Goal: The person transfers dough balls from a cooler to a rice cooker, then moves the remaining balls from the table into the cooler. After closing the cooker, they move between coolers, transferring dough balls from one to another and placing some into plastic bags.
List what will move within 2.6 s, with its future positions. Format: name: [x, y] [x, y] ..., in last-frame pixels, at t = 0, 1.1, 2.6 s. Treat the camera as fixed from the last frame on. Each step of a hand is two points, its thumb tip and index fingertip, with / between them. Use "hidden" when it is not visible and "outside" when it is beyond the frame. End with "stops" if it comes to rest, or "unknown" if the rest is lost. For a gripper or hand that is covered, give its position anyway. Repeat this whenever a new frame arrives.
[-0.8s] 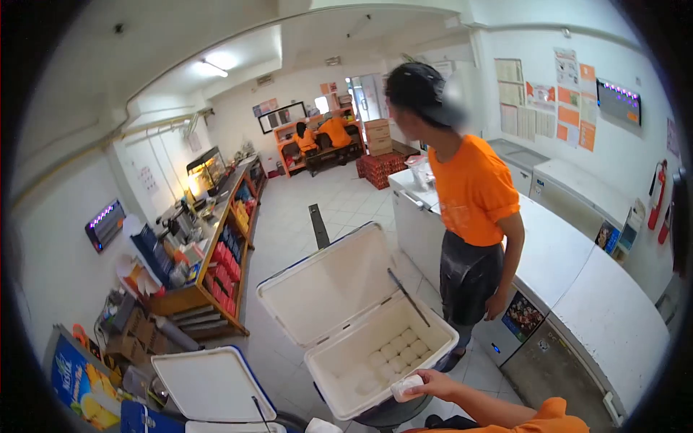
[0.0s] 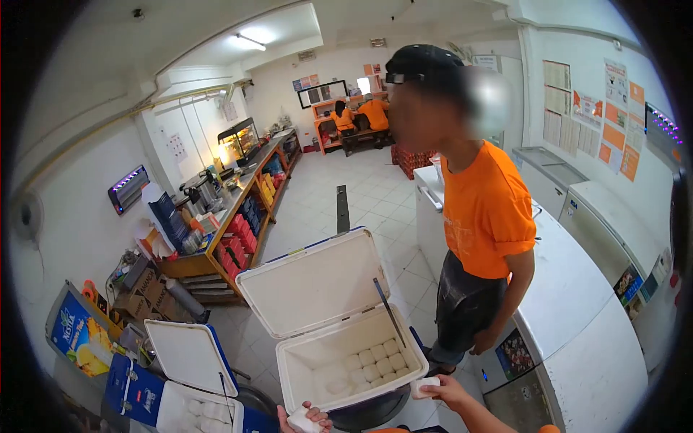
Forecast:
white wrapped dough ball: [424, 386] [411, 389] [395, 397]
left hand: [277, 407]/[308, 402] [280, 411]/[304, 405] [274, 422]/[298, 412]
right hand: [422, 388]/[426, 384] [408, 388]/[409, 384] [396, 394]/[395, 391]

